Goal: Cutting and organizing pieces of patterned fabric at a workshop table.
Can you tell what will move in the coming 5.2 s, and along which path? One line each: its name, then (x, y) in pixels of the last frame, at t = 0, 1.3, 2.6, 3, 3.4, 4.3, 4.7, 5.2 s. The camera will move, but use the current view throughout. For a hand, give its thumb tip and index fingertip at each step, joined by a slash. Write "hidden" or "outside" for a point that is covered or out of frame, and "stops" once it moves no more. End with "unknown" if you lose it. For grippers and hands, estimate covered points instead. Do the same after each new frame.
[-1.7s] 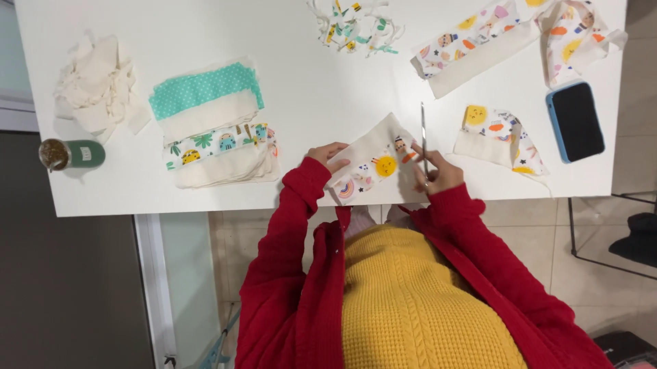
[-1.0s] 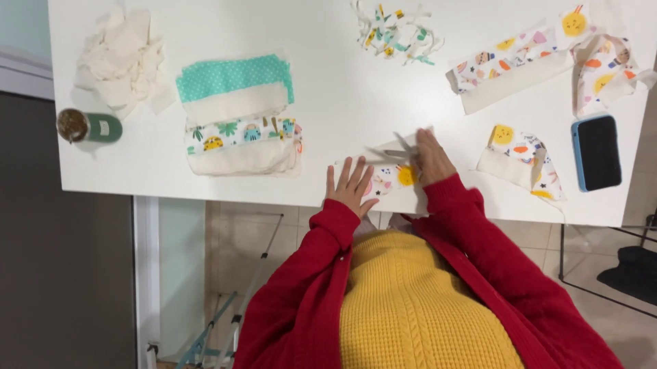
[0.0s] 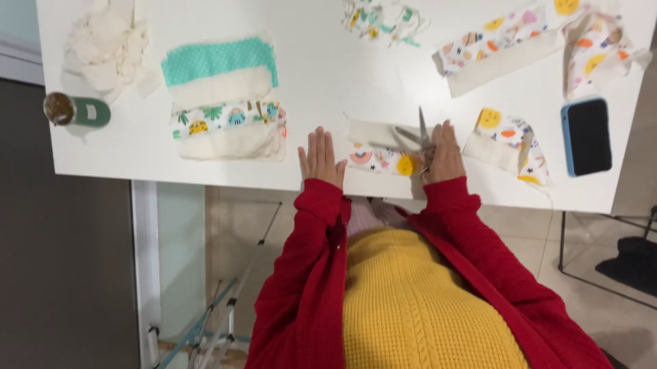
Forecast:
metal scissors: (425, 145) (350, 200) (347, 191) (348, 179) (349, 181) (465, 206) (455, 166) (394, 133)
cream fabric strip with sun and rainbow print: (390, 150) (397, 161) (396, 161) (398, 161) (396, 161) (396, 159) (387, 162) (356, 171)
left hand: (343, 164)/(327, 136) (341, 155)/(338, 151) (345, 160)/(340, 160) (345, 163)/(341, 161) (339, 142)/(340, 138) (397, 187)/(415, 164) (358, 158)/(346, 143) (338, 156)/(330, 140)
right hand: (421, 157)/(441, 134) (343, 212)/(338, 219) (335, 201)/(337, 208) (337, 189)/(339, 196) (336, 194)/(338, 198) (448, 221)/(450, 228) (439, 183)/(440, 182) (384, 156)/(391, 143)

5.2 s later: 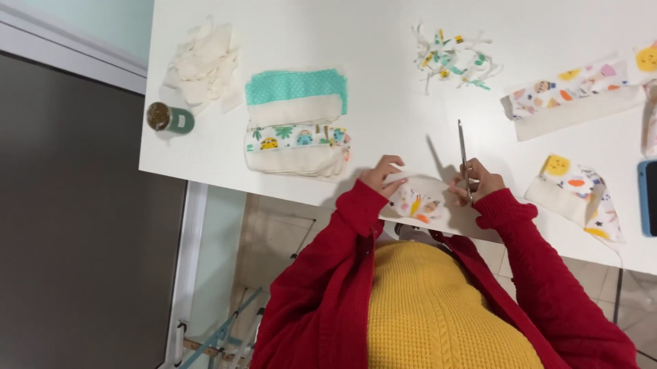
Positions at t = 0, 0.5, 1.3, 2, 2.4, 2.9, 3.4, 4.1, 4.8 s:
metal scissors: (465, 167) (350, 67) (466, 185) (642, 239) (644, 185) (630, 230) (594, 184) (473, 208) (450, 197)
cream fabric strip with sun and rainbow print: (421, 199) (308, 118) (317, 106) (294, 97) stops
cream fabric strip with corner sun print: (575, 195) (575, 195) (575, 195) (535, 201) (548, 185) (514, 195) (499, 193) (510, 194) (504, 191)
left hand: (405, 182)/(400, 165) (280, 123)/(272, 98) (294, 100)/(281, 75) (480, 191)/(486, 164) (488, 182)/(488, 176) (448, 200)/(462, 195) (467, 204)/(486, 181) (444, 164)/(451, 154) (444, 163)/(443, 159)
right hand: (450, 189)/(460, 177) (346, 97)/(353, 81) (450, 195)/(461, 187) (605, 235)/(620, 238) (597, 194)/(616, 195) (595, 234)/(604, 235) (567, 180)/(571, 184) (467, 227)/(466, 233) (442, 207)/(445, 220)

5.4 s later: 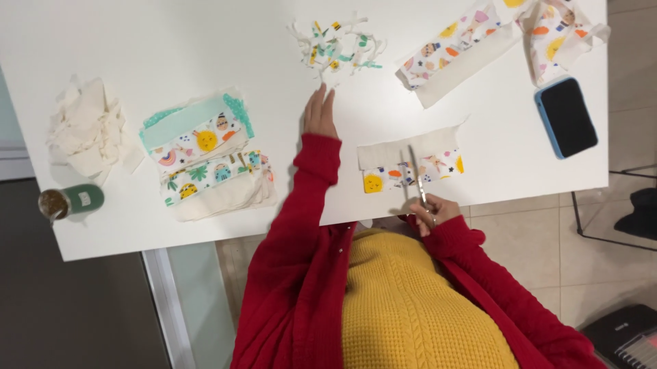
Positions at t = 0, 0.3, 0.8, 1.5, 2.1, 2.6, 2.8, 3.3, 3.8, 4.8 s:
metal scissors: (420, 187) (486, 183) (463, 184) (458, 177) (521, 178) (498, 156) (466, 125) (378, 133) (226, 147) (502, 120)
cream fabric strip with corner sun print: (411, 161) (413, 157) (406, 169) (403, 171) (404, 177) (404, 177) (404, 177) (334, 180) (197, 199) (212, 179)
cream fabric strip with colorful print: (457, 53) (457, 53) (457, 53) (457, 53) (457, 53) (457, 53) (457, 53) (457, 53) (457, 53) (413, 102)
left hand: (324, 115)/(330, 90) (427, 184)/(431, 149) (420, 195)/(432, 165) (419, 197)/(426, 162) (448, 131)/(447, 130) (350, 89)/(363, 70) (360, 150)/(350, 139) (307, 175)/(296, 168) (173, 196)/(149, 187) (396, 138)/(378, 123)
right hand: (412, 206)/(412, 211) (470, 200)/(473, 204) (452, 204)/(458, 207) (444, 193)/(450, 198) (497, 194)/(499, 197) (479, 172)/(481, 172) (453, 146)/(468, 138) (369, 161)/(380, 150) (233, 171)/(240, 157) (490, 142)/(493, 143)

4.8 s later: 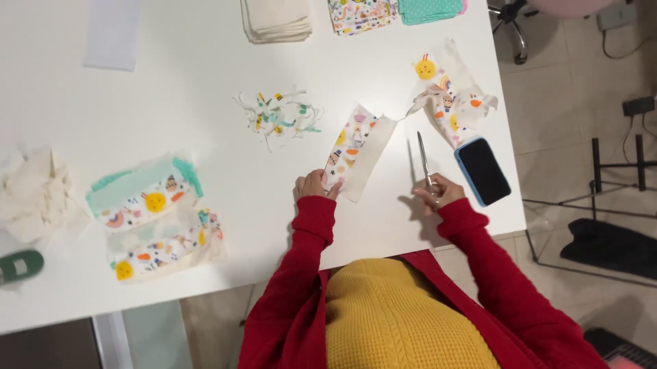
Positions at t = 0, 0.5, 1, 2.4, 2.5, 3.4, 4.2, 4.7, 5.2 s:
metal scissors: (426, 171) (414, 141) (447, 144) (405, 156) (397, 160) (368, 173) (428, 184) (398, 204) (394, 195)
cream fabric strip with colorful print: (358, 153) (357, 154) (381, 159) (359, 185) (360, 186) (355, 193) (353, 184) (347, 188) (348, 188)
left hand: (340, 188)/(323, 175) (340, 187)/(327, 182) (376, 187)/(398, 183) (319, 196)/(306, 182) (327, 195)/(315, 184) (337, 214)/(319, 192) (349, 197)/(340, 175) (372, 211)/(371, 179) (372, 211)/(370, 178)
right hand: (418, 191)/(421, 191) (407, 153)/(412, 159) (435, 166)/(439, 170) (400, 174)/(403, 164) (395, 177)/(397, 168) (389, 183)/(377, 157) (416, 200)/(423, 194) (392, 225)/(395, 227) (387, 216)/(393, 221)

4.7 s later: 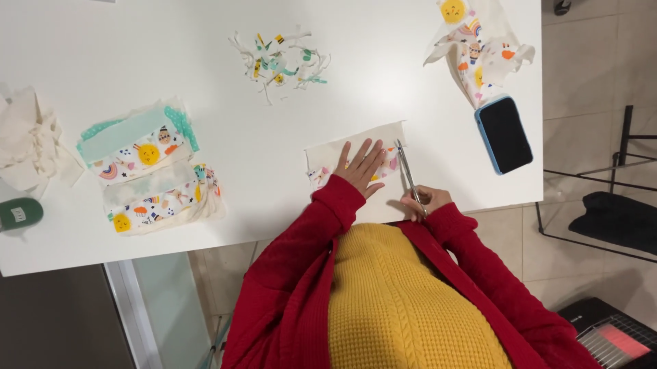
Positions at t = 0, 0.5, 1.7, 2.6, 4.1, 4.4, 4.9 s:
metal scissors: (410, 179) (406, 168) (431, 150) (400, 179) (341, 217) stops
cream fabric strip with colorful print: (356, 158) (357, 158) (357, 165) (358, 167) (371, 159) stops
left hand: (381, 185)/(383, 150) (381, 185)/(382, 149) (390, 186)/(389, 150) (286, 115)/(286, 111) (328, 197)/(327, 197) stops
right hand: (402, 201)/(405, 202) (397, 191)/(403, 196) (414, 173)/(418, 177) (392, 201)/(398, 206) (333, 237)/(336, 241) stops

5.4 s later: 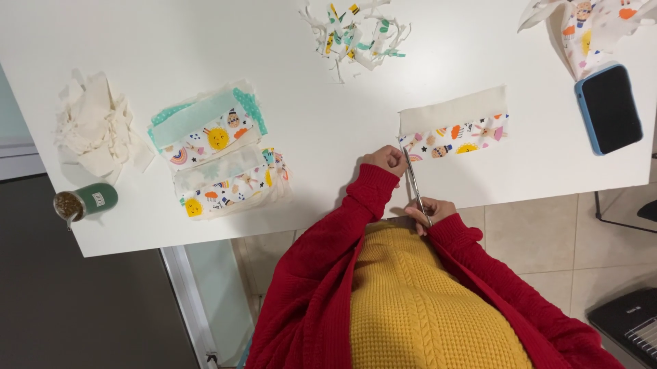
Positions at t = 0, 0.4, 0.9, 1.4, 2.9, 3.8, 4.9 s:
metal scissors: (414, 187) (413, 176) (412, 165) (412, 162) (318, 113) (572, 73) outside
cream fabric strip with colorful print: (454, 124) (454, 124) (454, 125) (456, 122) (283, 153) (221, 185) (221, 185)
crumpled cream and sun-print fabric: (590, 28) (590, 28) (590, 28) (590, 28) (590, 28) (590, 28) (599, 4)
left hand: (407, 159)/(401, 160) (406, 161)/(404, 159) (405, 164)/(401, 162) (405, 160)/(400, 159) (242, 163)/(223, 159) (315, 143)/(298, 121) (578, 24)/(589, 18)
right hand: (406, 209)/(409, 214) (402, 195)/(405, 201) (404, 185)/(405, 192) (402, 183)/(405, 188) (314, 142)/(323, 135) (540, 101)/(571, 68) (624, 111)/(653, 111)

